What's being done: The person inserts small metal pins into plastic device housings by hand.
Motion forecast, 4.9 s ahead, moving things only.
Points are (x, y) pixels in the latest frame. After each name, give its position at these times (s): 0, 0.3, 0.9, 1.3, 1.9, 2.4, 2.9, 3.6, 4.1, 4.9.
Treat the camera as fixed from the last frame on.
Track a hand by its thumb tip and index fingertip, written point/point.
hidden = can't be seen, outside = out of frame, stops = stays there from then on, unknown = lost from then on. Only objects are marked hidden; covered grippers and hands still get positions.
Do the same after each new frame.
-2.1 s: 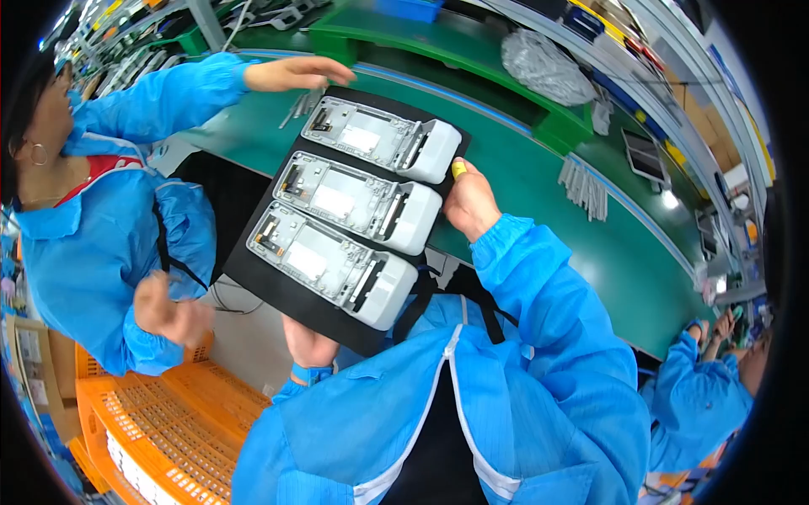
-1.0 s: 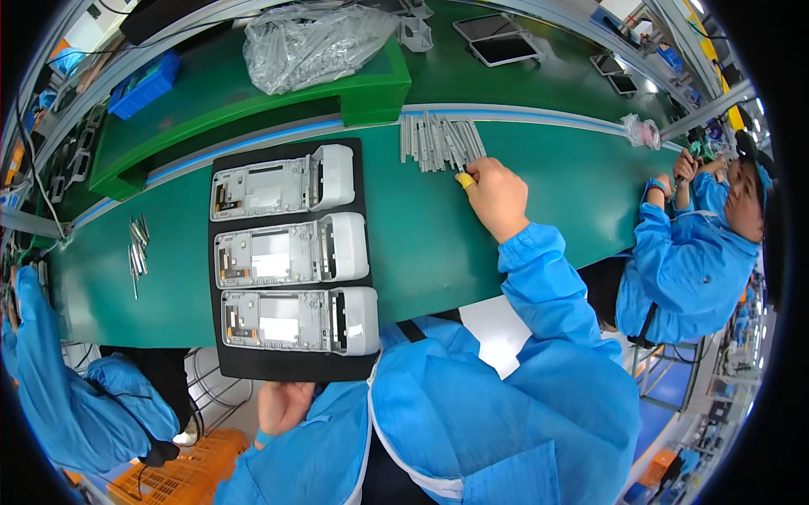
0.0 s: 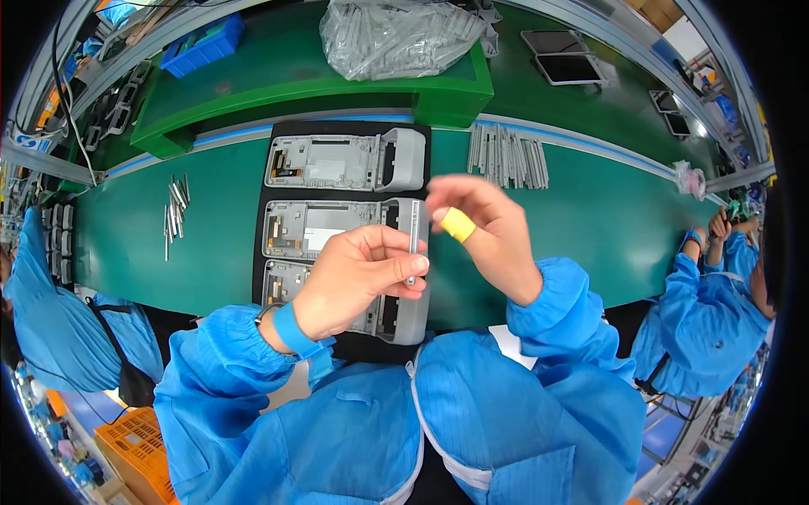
grey plastic device housing: (344, 162) (344, 162) (350, 151) (355, 159) (358, 168) (364, 164) (357, 156) stops
thin grey pin: (415, 240) (459, 173) (434, 161) (421, 163) (395, 169) hidden hidden hidden hidden hidden
thin grey pin: hidden hidden hidden hidden hidden hidden (541, 164) (486, 196) (472, 228) (434, 216)
left hand: (419, 260)/(420, 245) (384, 233)/(379, 191) (353, 187)/(364, 120) (362, 193)/(368, 120) (365, 201)/(376, 130) (369, 197)/(380, 129) (347, 197)/(352, 142) (405, 218)/(413, 183) (362, 267)/(371, 198) (357, 262)/(367, 183)
right hand: (438, 218)/(434, 194) (464, 163)/(456, 160) (432, 150)/(423, 153) (418, 154)/(410, 150) (392, 162)/(399, 157) (445, 167)/(446, 160) (542, 179)/(549, 168) (500, 219)/(497, 209) (465, 229)/(466, 216) (424, 215)/(416, 208)

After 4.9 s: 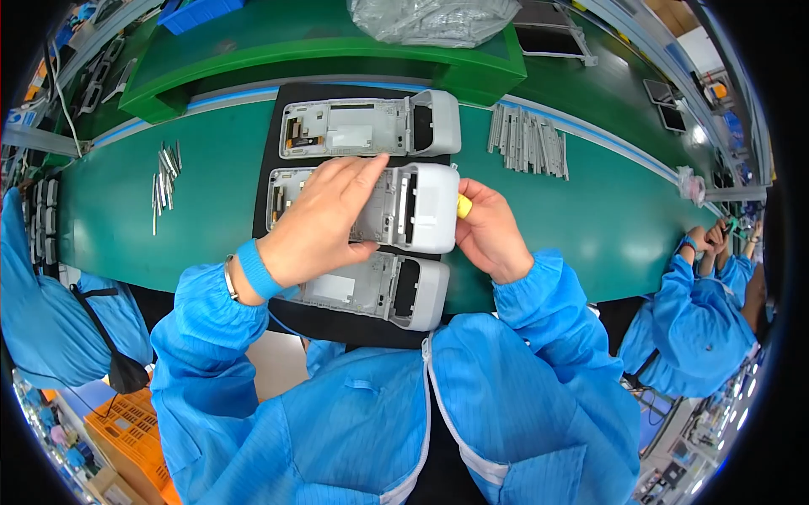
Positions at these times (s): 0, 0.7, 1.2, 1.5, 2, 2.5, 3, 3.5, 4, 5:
thin grey pin: (453, 196) (407, 215) hidden hidden hidden hidden hidden hidden hidden hidden
thin grey pin: hidden hidden hidden hidden (555, 154) (566, 157) (503, 268) (446, 294) (497, 278) (406, 290)
left hand: (368, 242)/(387, 156) (369, 244)/(394, 163) (366, 242)/(391, 171) (353, 257)/(371, 195) (339, 303)/(357, 263) (346, 320)/(370, 261) (456, 289)/(463, 258) (432, 318)/(426, 278) (364, 311)/(386, 259) (350, 312)/(378, 254)
right hand: (443, 195)/(432, 186) (402, 214)/(412, 202) (567, 176)/(570, 168) (560, 170)/(565, 158) (558, 164)/(562, 155) (566, 168)/(568, 164) (492, 283)/(490, 263) (458, 311)/(453, 297) (490, 285)/(492, 276) (403, 303)/(406, 269)

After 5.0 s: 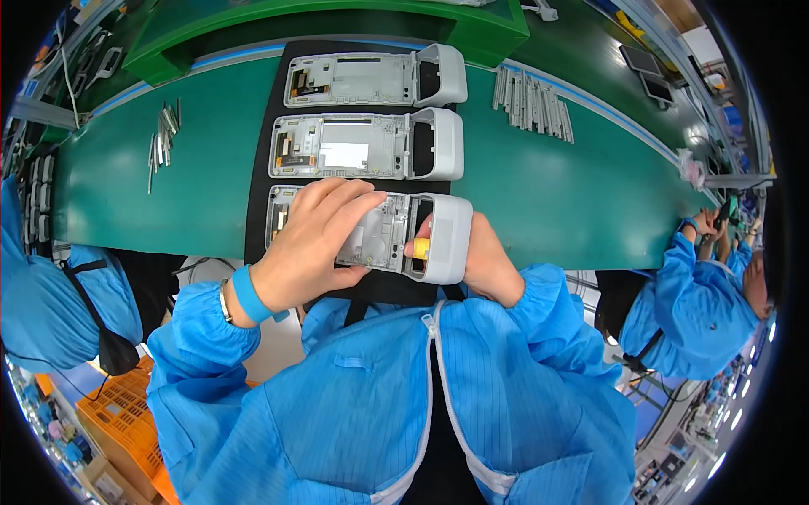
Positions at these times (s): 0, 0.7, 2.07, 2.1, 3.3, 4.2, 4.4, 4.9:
grey plastic device housing: (369, 232) (369, 232) (364, 230) (365, 230) (365, 229) (386, 227) (386, 227) (364, 228)
thin grey pin: (412, 240) (413, 234) (408, 238) (408, 238) (400, 231) (453, 190) (464, 206) (461, 212)
left hand: (351, 266)/(384, 196) (351, 266)/(384, 198) (348, 268)/(380, 203) (348, 268)/(379, 203) (394, 234)/(404, 202) (403, 205)/(406, 196) (429, 226)/(424, 205) (346, 267)/(378, 191)
right hand: (409, 251)/(411, 220) (419, 224)/(413, 215) (426, 254)/(408, 240) (425, 253)/(407, 239) (425, 252)/(404, 240) (470, 212)/(469, 191) (482, 210)/(481, 195) (460, 220)/(457, 205)

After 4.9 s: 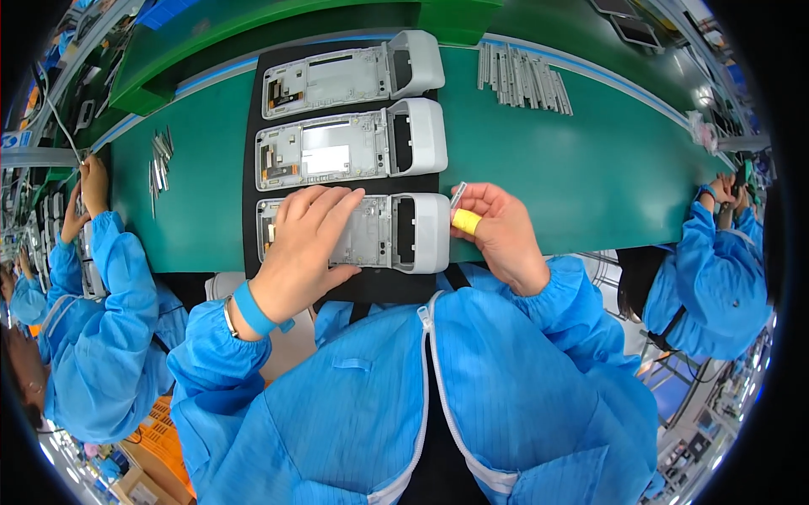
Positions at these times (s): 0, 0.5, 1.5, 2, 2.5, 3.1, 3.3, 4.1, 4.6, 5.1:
black foam tray: (344, 158) (344, 158) (344, 158) (337, 166) (304, 198) (438, 213) (563, 178) (640, 164) (707, 184) (707, 184)
grey plastic device housing: (351, 77) (351, 77) (351, 77) (352, 74) (343, 121) (527, 173) (654, 193) (688, 187) (719, 146) (719, 146)
grey plastic device housing: (350, 146) (350, 146) (350, 146) (343, 145) (311, 192) (464, 229) (614, 212) (668, 174) (716, 125) (716, 125)
grey plastic device housing: (353, 231) (355, 230) (354, 237) (340, 228) (277, 265) (335, 273) (492, 203) (635, 164) (651, 147) (651, 147)
thin grey pin: (455, 202) (408, 226) hidden hidden hidden hidden hidden hidden hidden hidden
left hand: (343, 270)/(362, 192) (344, 267)/(354, 189) (351, 272)/(364, 206) (301, 310)/(301, 289) (244, 318)/(248, 291) (309, 324)/(262, 267) (499, 251)/(448, 164) (639, 164)/(612, 127) (495, 134)/(492, 56) (526, 99)/(518, 59)
right hand: (454, 210)/(451, 195) (413, 228)/(406, 201) (469, 231)/(458, 204) (448, 209)/(437, 183) (386, 70)/(391, 81) (561, 143)/(547, 137) (662, 180)/(650, 169) (692, 205)/(686, 201) (533, 128)/(572, 71) (532, 101)/(536, 59)

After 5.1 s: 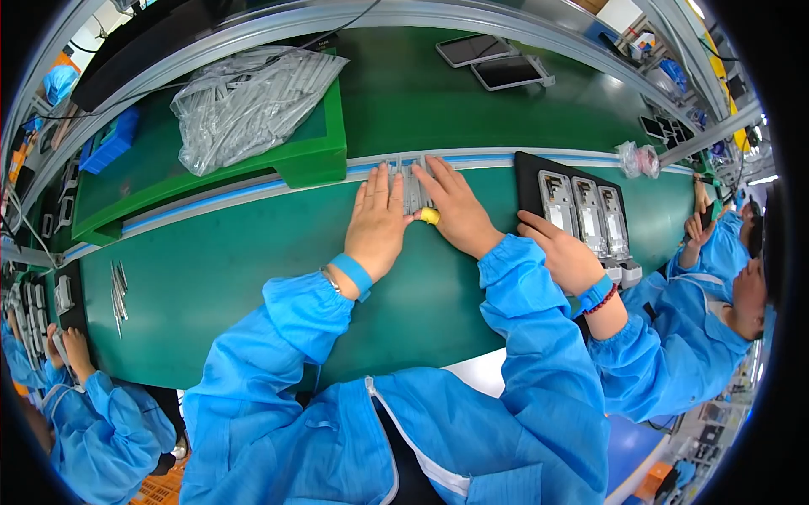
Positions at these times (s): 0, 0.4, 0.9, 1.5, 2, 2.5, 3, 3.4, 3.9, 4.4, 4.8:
bunch of grey pins: (407, 187) (420, 190) (406, 197) (401, 200) (476, 145) stops
left hand: (412, 215)/(398, 175) (417, 225)/(404, 164) (402, 231)/(408, 161) (395, 235)/(410, 165) (385, 272)/(363, 184) (315, 296)/(299, 267) (280, 290)/(277, 279) stops
right hand: (419, 214)/(418, 168) (425, 223)/(433, 161) (415, 226)/(418, 156) (414, 231)/(419, 165) (434, 248)/(439, 172) (482, 193)/(492, 150) (392, 248)/(379, 243) (378, 246)/(365, 243) (381, 235)/(372, 235) stops

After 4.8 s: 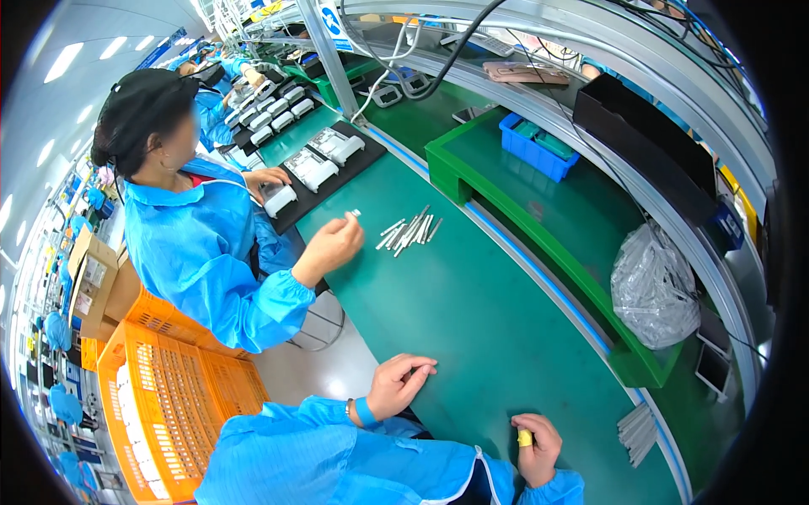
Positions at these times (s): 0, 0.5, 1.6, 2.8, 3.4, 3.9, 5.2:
bunch of shiny metal pins: (410, 232) (410, 232) (420, 218) (423, 200) (423, 207) stops
black foam tray: (316, 170) (316, 170) (316, 170) (316, 170) (316, 170) (355, 303) (390, 383)
grey plastic device housing: (336, 145) (336, 145) (336, 145) (336, 145) (336, 145) (401, 283) (455, 342)
grey plastic device housing: (310, 168) (310, 168) (310, 168) (310, 168) (310, 168) (348, 301) (418, 367)
grey plastic device housing: (274, 196) (274, 196) (274, 196) (274, 196) (274, 196) (286, 318) (334, 424)
left hand: (428, 370)/(434, 364) (431, 365)/(435, 359) (437, 221)/(392, 203) (442, 202)/(440, 189) (401, 228)/(400, 213) (266, 355)/(282, 346) (335, 457)/(354, 456)
right hand: (523, 426)/(519, 422) (521, 426)/(519, 420) (523, 427)/(519, 423) (529, 429)/(523, 420) (525, 425)/(519, 421) (474, 358)/(471, 342) (554, 332)/(549, 331)

